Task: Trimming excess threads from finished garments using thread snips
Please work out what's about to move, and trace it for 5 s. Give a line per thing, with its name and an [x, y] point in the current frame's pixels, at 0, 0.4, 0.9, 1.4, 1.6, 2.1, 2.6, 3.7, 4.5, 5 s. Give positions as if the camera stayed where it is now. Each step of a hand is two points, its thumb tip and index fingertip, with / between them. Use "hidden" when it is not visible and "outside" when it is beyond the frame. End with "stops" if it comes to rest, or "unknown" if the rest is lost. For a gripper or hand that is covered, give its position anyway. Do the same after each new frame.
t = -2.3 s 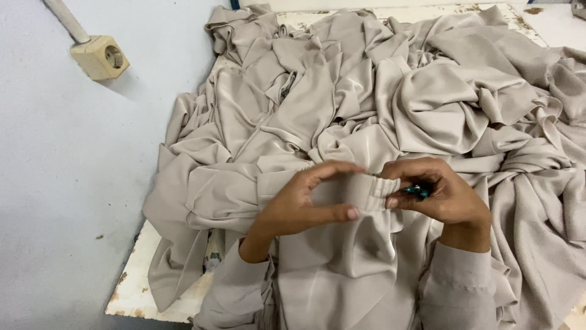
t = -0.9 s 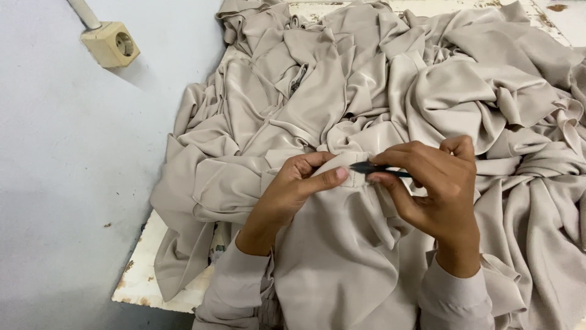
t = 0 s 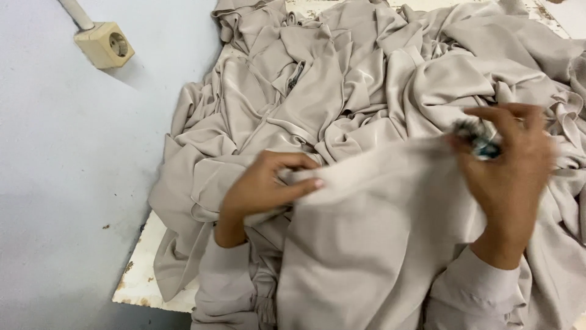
black and teal thread snips: [478, 140] [475, 186] [466, 151] [392, 180] [380, 188] [364, 176] [379, 155] [385, 194] [408, 271] [440, 257]
beige garment with elastic waistband: [366, 234] [374, 255] [369, 224] [352, 241] [352, 229] [338, 224] [346, 223] [347, 228] [374, 264] [376, 267]
left hand: [320, 184]/[325, 177] [357, 230]/[330, 212] [325, 184]/[313, 164] [313, 216]/[317, 193] [303, 149]/[309, 136] [312, 158]/[282, 119] [321, 163]/[294, 131] [335, 163]/[283, 108] [383, 228]/[379, 158] [386, 233]/[389, 168]
right hand: [456, 136]/[470, 109] [435, 196]/[436, 191] [432, 147]/[443, 135] [349, 188]/[358, 174] [391, 151]/[376, 156] [320, 201]/[337, 163] [359, 155]/[370, 142] [363, 184]/[351, 191] [386, 233]/[399, 221] [407, 232]/[402, 243]

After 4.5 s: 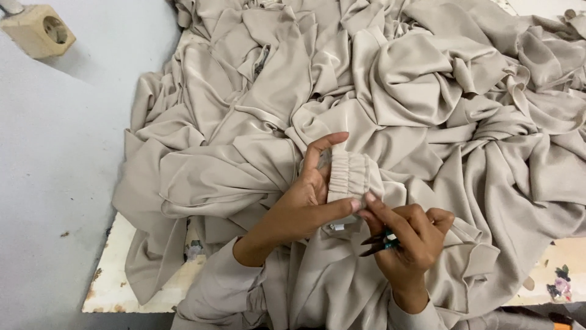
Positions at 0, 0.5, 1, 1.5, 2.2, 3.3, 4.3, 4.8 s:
black and teal thread snips: [383, 243] [410, 227] [370, 225] [372, 220] [376, 215] [450, 217] [466, 116] [511, 115]
beige garment with elastic waistband: [350, 240] [352, 243] [342, 232] [348, 234] [348, 236] [360, 249] [361, 230] [373, 212]
left hand: [356, 204]/[348, 137] [359, 208]/[358, 145] [348, 187]/[335, 123] [356, 198]/[349, 130] [358, 198]/[351, 133] [357, 226]/[390, 177] [339, 226]/[345, 179] [317, 168]/[309, 170]
right hand: [360, 210]/[371, 197] [379, 207]/[375, 218] [356, 228]/[354, 217] [361, 226]/[359, 208] [363, 219]/[360, 211] [422, 202]/[419, 201] [440, 95]/[435, 87] [500, 101]/[491, 89]

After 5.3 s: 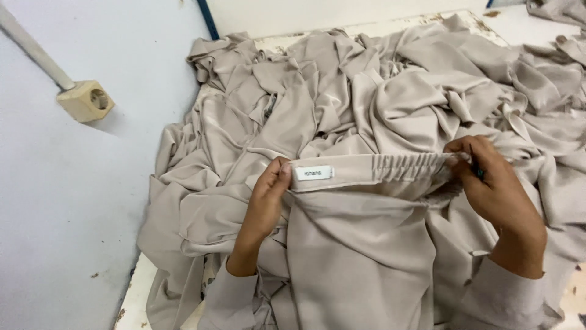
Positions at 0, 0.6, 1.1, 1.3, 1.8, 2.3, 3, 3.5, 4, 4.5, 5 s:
black and teal thread snips: [477, 169] [435, 273] [428, 263] [405, 282] [476, 292] [424, 293] [388, 249] [383, 244] [423, 275] [420, 270] [403, 267]
beige garment with elastic waistband: [364, 238] [365, 278] [356, 287] [356, 293] [368, 294] [359, 282] [353, 283] [350, 286] stops
left hand: [287, 164]/[289, 181] [353, 232]/[336, 184] [360, 244]/[347, 219] [366, 251]/[354, 217] [350, 240]/[338, 212] [345, 242]/[340, 208] [350, 243]/[342, 209] [352, 249]/[343, 214] [350, 252]/[347, 216] [343, 243]/[334, 212] [350, 251]/[339, 220]
right hand: [455, 160]/[448, 151] [399, 246]/[410, 232] [411, 236]/[405, 247] [385, 266]/[386, 265] [463, 255]/[459, 267] [378, 296]/[406, 280] [386, 246]/[389, 235] [391, 244]/[389, 235] [391, 251]/[397, 239] [399, 273]/[419, 254] [391, 259]/[402, 255]

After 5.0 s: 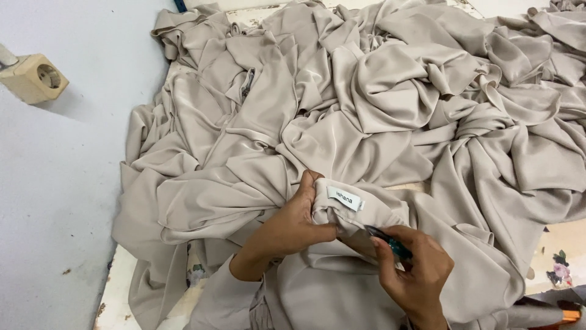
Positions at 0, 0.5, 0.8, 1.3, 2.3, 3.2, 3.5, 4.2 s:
black and teal thread snips: [390, 242] [372, 265] [413, 283] [379, 263] [392, 250] [389, 261] [388, 251] [388, 256]
beige garment with elastic waistband: [337, 268] [335, 272] [340, 268] [350, 283] [350, 299] [355, 306] [356, 299] [351, 295]
left hand: [338, 230]/[325, 200] [342, 232]/[329, 199] [341, 229]/[328, 187] [360, 215]/[341, 217] [377, 251]/[356, 220] [374, 263]/[351, 226] [370, 250]/[352, 219] [369, 245]/[350, 217]
right hand: [378, 236]/[388, 231] [384, 256]/[364, 238] [392, 293]/[378, 265] [403, 249]/[364, 232] [400, 250]/[402, 245] [400, 272]/[398, 260] [399, 263]/[401, 246] [390, 263]/[399, 246]

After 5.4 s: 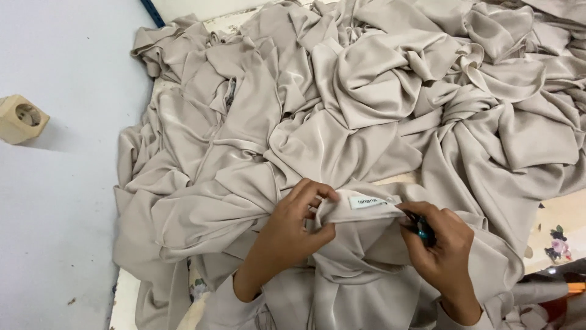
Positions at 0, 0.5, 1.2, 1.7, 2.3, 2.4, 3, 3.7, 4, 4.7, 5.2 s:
black and teal thread snips: [421, 229] [420, 223] [402, 238] [381, 242] [442, 214] [450, 201] [392, 251] [403, 230] [390, 220] [376, 226] [376, 230]
beige garment with elastic waistband: [363, 264] [366, 264] [363, 284] [364, 288] [381, 280] [387, 277] [363, 268] [358, 271] [361, 271] stops
left hand: [328, 225]/[335, 207] [338, 207]/[353, 219] [363, 245]/[342, 230] [369, 253]/[349, 236] [353, 257]/[364, 221] [351, 269]/[367, 225] [335, 210]/[341, 170] [324, 236]/[359, 190] [325, 240]/[361, 196] [329, 244]/[363, 196] [329, 244]/[364, 196]
right hand: [406, 219]/[401, 210] [401, 214]/[403, 225] [394, 239]/[404, 227] [393, 248]/[393, 236] [444, 200]/[435, 189] [453, 188]/[447, 176] [366, 254]/[383, 244] [376, 227]/[387, 199] [383, 219]/[392, 209] [376, 229]/[379, 217] [377, 233]/[379, 220]

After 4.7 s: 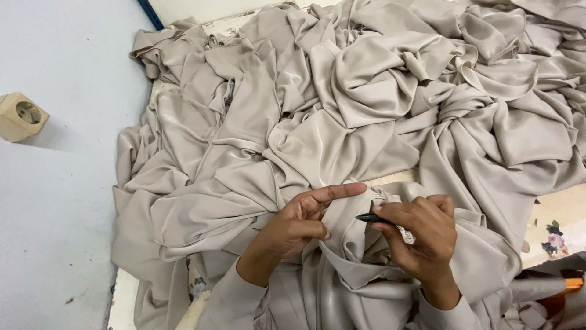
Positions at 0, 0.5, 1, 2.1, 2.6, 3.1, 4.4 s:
black and teal thread snips: [375, 218] [375, 221] [378, 222] [393, 249] [418, 235] [486, 232] [370, 259]
beige garment with elastic waistband: [363, 264] [362, 263] [357, 264] [355, 251] [354, 252] [354, 246] [346, 244]
left hand: [329, 237]/[362, 189] [329, 236]/[363, 189] [333, 230]/[355, 175] [336, 212]/[310, 142] [341, 218]/[326, 146] [329, 206]/[306, 134] [356, 198]/[352, 190]
right hand: [375, 221]/[378, 209] [376, 224]/[378, 212] [372, 222]/[377, 210] [371, 230]/[373, 228] [390, 227]/[392, 225] [457, 215]/[455, 220] [350, 252]/[355, 240]

